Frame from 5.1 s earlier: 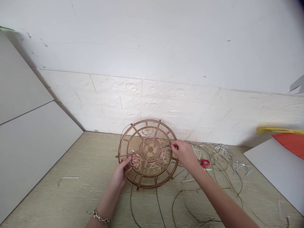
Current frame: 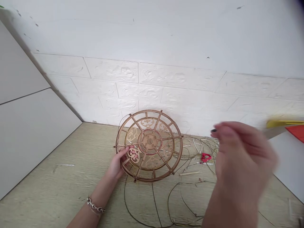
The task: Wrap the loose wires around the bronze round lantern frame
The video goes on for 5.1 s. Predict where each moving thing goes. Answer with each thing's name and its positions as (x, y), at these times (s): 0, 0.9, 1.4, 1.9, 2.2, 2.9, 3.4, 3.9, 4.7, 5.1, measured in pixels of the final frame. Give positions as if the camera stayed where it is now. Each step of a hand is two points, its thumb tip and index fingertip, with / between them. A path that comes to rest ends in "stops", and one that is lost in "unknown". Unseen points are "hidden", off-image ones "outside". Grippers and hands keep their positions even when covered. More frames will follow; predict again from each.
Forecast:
right hand: (211, 129)/(207, 124) (168, 133)/(165, 136) (170, 132)/(169, 135) (174, 128)/(171, 129) (176, 127)/(173, 128) (177, 127)/(176, 130) (179, 129)/(180, 131) (174, 128)/(172, 129) (171, 129)/(170, 130) (181, 128)/(179, 126)

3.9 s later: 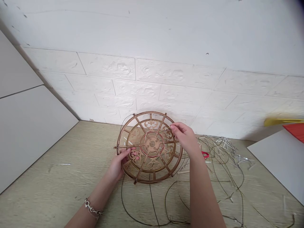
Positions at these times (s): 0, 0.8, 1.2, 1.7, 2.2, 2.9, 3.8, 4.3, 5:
right hand: (171, 127)/(169, 127) (169, 128)/(168, 129) (179, 126)/(176, 125) (172, 135)/(170, 137) (174, 134)/(172, 138) (172, 135)/(171, 139) (171, 133)/(171, 137) stops

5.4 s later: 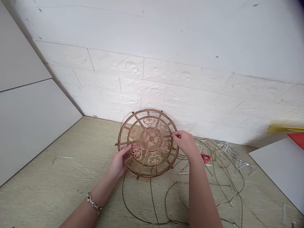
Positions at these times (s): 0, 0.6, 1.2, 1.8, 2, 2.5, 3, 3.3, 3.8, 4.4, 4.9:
bronze round lantern frame: (149, 143) (147, 141) (148, 141) (147, 141) (148, 141) (148, 141) (147, 141) (147, 141) (146, 138) (147, 137) (146, 133)
left hand: (132, 147)/(136, 145) (131, 146)/(134, 143) (131, 146)/(134, 143) (130, 145)/(134, 143) (129, 145)/(133, 143) (128, 144)/(131, 141) (128, 144)/(131, 142) (128, 144)/(131, 141) (126, 144)/(130, 141) stops
right hand: (175, 136)/(173, 139) (174, 133)/(169, 135) (174, 133)/(171, 135) (174, 135)/(170, 134) (178, 134)/(173, 134) (171, 155)/(168, 157) (171, 155)/(170, 159) (172, 154)/(170, 157) (171, 152)/(167, 156) (172, 149)/(169, 154) (171, 147)/(169, 150)

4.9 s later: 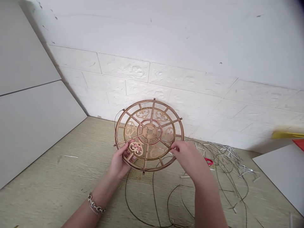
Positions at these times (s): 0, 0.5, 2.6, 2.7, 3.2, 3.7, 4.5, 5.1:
bronze round lantern frame: (150, 135) (149, 136) (150, 138) (150, 138) (149, 136) (149, 137) (150, 138) (154, 143)
left hand: (129, 144)/(133, 140) (130, 145)/(134, 141) (132, 146)/(136, 142) (133, 146)/(137, 142) (130, 144)/(135, 141) (131, 144)/(135, 141) (130, 145)/(135, 141) (135, 147)/(139, 144)

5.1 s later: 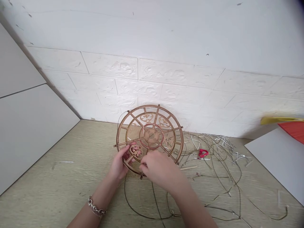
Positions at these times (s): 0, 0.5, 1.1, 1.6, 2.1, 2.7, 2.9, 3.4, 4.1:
bronze round lantern frame: (150, 140) (155, 147) (159, 151) (159, 152) (159, 152) (158, 153) (156, 151) (156, 152) (153, 150)
left hand: (130, 146)/(135, 143) (135, 150)/(140, 150) (137, 153)/(142, 153) (138, 153)/(143, 154) (138, 153)/(143, 154) (137, 153)/(142, 154) (136, 151)/(141, 152) (136, 150)/(141, 151) (133, 147)/(138, 147)
right hand: (145, 164)/(146, 169) (177, 131)/(174, 128) (184, 124)/(182, 125) (185, 125)/(183, 127) (186, 124)/(184, 124) (184, 125)/(181, 125) (183, 128)/(178, 122) (181, 125)/(177, 122) (157, 141)/(154, 141)

